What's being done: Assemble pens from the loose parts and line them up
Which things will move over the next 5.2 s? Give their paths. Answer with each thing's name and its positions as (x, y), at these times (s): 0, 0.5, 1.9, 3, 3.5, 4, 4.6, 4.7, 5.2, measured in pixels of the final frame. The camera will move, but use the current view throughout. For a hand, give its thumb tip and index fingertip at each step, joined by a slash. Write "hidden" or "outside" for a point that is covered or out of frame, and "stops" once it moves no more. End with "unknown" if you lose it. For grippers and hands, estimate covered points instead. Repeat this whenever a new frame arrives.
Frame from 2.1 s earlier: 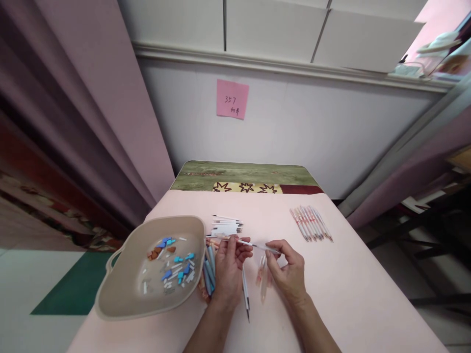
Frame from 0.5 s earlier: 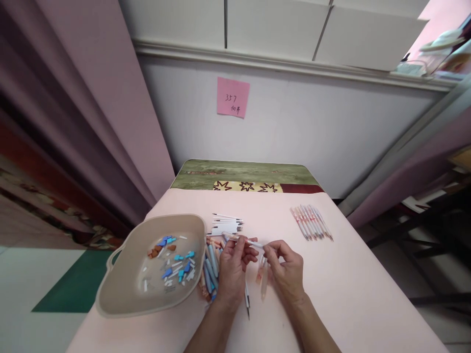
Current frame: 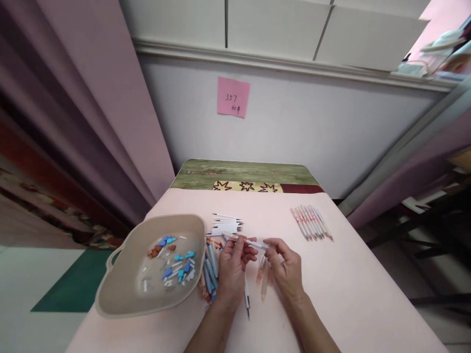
pale blue pen barrel: (260, 246) (259, 247) (252, 247) (304, 227) stops
clear pen front section with refill: (234, 237) (233, 236) (230, 232) (298, 216) stops
peach pen barrel: (264, 284) (264, 284) (264, 284) (264, 284) (264, 284) (264, 284) (261, 273) (261, 274) (263, 290)
left hand: (245, 237)/(246, 239) (245, 238)/(246, 239) (245, 236)/(246, 238) (258, 328)/(260, 317) (226, 318)/(226, 311) (246, 310)/(243, 305) (260, 271)/(262, 270) (258, 270)/(260, 269) (249, 285)/(252, 290)
right hand: (267, 250)/(267, 247) (264, 250)/(264, 252) (258, 251)/(260, 254) (304, 235)/(307, 238) (252, 294)/(256, 294) (288, 273)/(287, 281) (286, 282)/(284, 288) stops

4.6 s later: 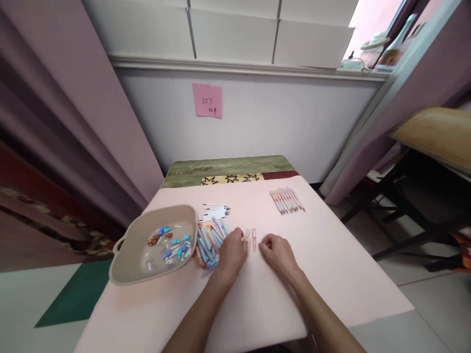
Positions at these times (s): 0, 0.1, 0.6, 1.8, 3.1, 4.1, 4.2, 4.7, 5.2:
peach pen barrel: (244, 241) (243, 242) (242, 248) (242, 248) (242, 248) (260, 255) (257, 251) (269, 249) (271, 254)
white pen refill: hidden hidden hidden hidden (274, 240) (264, 233) (255, 237) (263, 231) (255, 239)
left hand: (243, 241)/(245, 239) (241, 240)/(243, 239) (233, 249)/(236, 252) (226, 279)/(228, 282) (245, 252)/(242, 250) (257, 264)/(255, 265) (257, 261)/(254, 262) (244, 242)/(242, 246) (243, 236)/(243, 242)
right hand: (264, 245)/(263, 249) (265, 245)/(263, 250) (266, 245)/(264, 251) (241, 255)/(243, 258) (275, 249)/(274, 255) (271, 244)/(268, 242) (272, 247)/(269, 243) (267, 257)/(266, 252) (275, 260)/(272, 259)

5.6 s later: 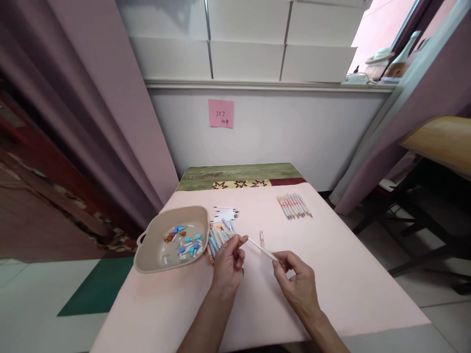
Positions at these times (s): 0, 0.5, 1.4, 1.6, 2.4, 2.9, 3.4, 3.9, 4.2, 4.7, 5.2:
peach capped pen section: (238, 241) (238, 242) (245, 244) (244, 244) (245, 243) (245, 243) (245, 242) (249, 245) stops
left hand: (241, 236)/(240, 239) (248, 242)/(245, 246) (255, 244)/(251, 249) (255, 243)/(251, 249) (256, 244)/(252, 248) (256, 245)/(252, 248) (255, 246)/(252, 250) (258, 248)/(255, 251) (259, 248)/(254, 251) (263, 250)/(262, 249) (260, 248)/(259, 251)
right hand: (276, 264)/(273, 264) (274, 262)/(274, 256) (280, 260)/(276, 269) (274, 263)/(276, 256) (274, 262)/(273, 266) (269, 265)/(273, 260) (271, 265)/(271, 272) (275, 263)/(276, 256) (278, 257)/(279, 278) (280, 253)/(274, 274) (271, 262)/(273, 257)

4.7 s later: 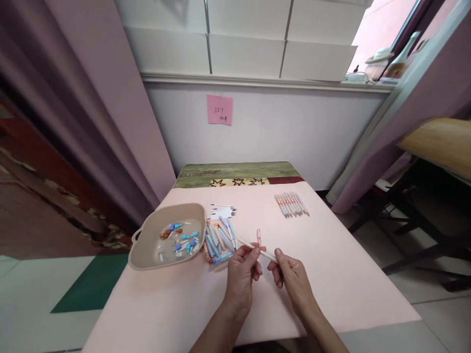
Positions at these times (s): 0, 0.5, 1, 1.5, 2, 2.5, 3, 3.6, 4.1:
peach pen barrel: (269, 256) (267, 256) (262, 256) (257, 259) (268, 234) (279, 206) stops
peach capped pen section: (247, 243) (245, 245) (240, 243) (239, 243) (256, 221) (274, 197) stops
pink patterned pen barrel: (259, 238) (259, 238) (259, 238) (259, 238) (259, 238) (259, 238) (259, 235) (258, 234) (245, 236)
translucent pen front section: hidden hidden hidden hidden hidden (226, 257) (217, 264) (225, 263) (225, 264)
left hand: (259, 248)/(258, 247) (256, 246)/(255, 249) (253, 246)/(253, 248) (251, 247)/(249, 249) (248, 247)/(240, 241) (233, 266)/(232, 267) (210, 272)/(209, 273) (219, 274)/(223, 268) (218, 273)/(226, 267)
right hand: (276, 251)/(269, 271) (267, 260)/(269, 255) (270, 258)/(270, 275) (262, 265)/(264, 270) (275, 240)/(274, 241) (280, 210)/(283, 212) (257, 239)/(263, 249) (259, 240)/(263, 247) (251, 239)/(254, 239)

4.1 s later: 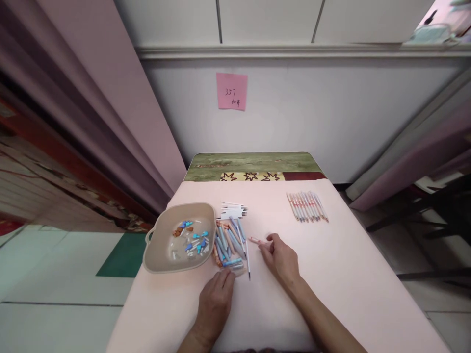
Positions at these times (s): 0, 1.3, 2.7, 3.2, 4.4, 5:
pink patterned pen barrel: (257, 241) hidden (254, 241) (257, 241) (290, 254) (280, 250)
translucent pen front section: (235, 273) (240, 225) (258, 245) (230, 225) (251, 234) (254, 235)
white pen refill: hidden (264, 247) (279, 248) (239, 239) (266, 241) hidden
left hand: (229, 281)/(236, 275) (244, 231)/(244, 227) (257, 246)/(259, 244) (226, 228)/(228, 227) (254, 235)/(251, 235) (262, 238)/(257, 239)
right hand: (264, 248)/(266, 247) (280, 266)/(278, 263) (270, 251)/(265, 244) (266, 244)/(264, 241) (278, 251)/(284, 251) (276, 251)/(276, 244)

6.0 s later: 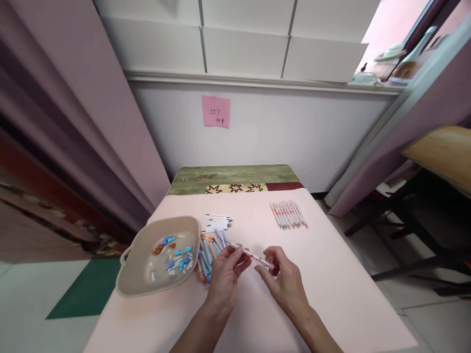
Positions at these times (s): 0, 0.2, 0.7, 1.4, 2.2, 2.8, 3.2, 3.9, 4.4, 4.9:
pink patterned pen barrel: (262, 262) (258, 259) (264, 261) (264, 265) (259, 262) (255, 263) (265, 213) (271, 206) stops
translucent pen front section: (237, 247) (237, 246) (239, 247) (240, 249) (245, 258) (266, 295) (271, 226) (273, 223) stops
left hand: (244, 249)/(241, 249) (245, 249)/(241, 249) (247, 249)/(244, 249) (247, 252)/(245, 252) (250, 264)/(253, 258) (253, 300)/(272, 290) (255, 299)/(264, 295) (253, 291)/(261, 293) stops
right hand: (260, 264)/(262, 261) (263, 261)/(263, 270) (263, 264)/(265, 263) (260, 268)/(263, 268) (269, 263)/(266, 266) (262, 272)/(266, 287) (272, 221)/(273, 223) (276, 212)/(276, 212) (288, 237)/(288, 250) (309, 225)/(307, 225)

